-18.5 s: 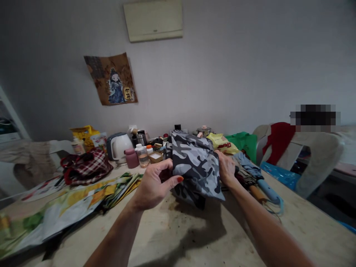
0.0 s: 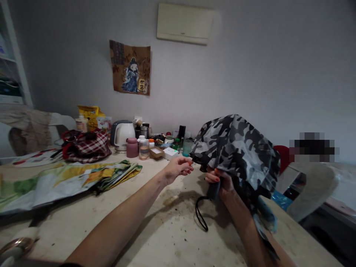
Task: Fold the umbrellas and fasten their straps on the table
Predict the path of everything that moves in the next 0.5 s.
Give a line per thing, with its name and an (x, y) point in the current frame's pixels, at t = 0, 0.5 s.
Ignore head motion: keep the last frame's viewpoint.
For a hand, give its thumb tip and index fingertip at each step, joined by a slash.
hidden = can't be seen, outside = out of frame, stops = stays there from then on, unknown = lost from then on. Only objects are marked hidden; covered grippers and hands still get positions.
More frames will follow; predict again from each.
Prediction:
gray camouflage umbrella: (236, 156) (231, 150)
left hand: (195, 164)/(191, 164) (200, 157)/(197, 162)

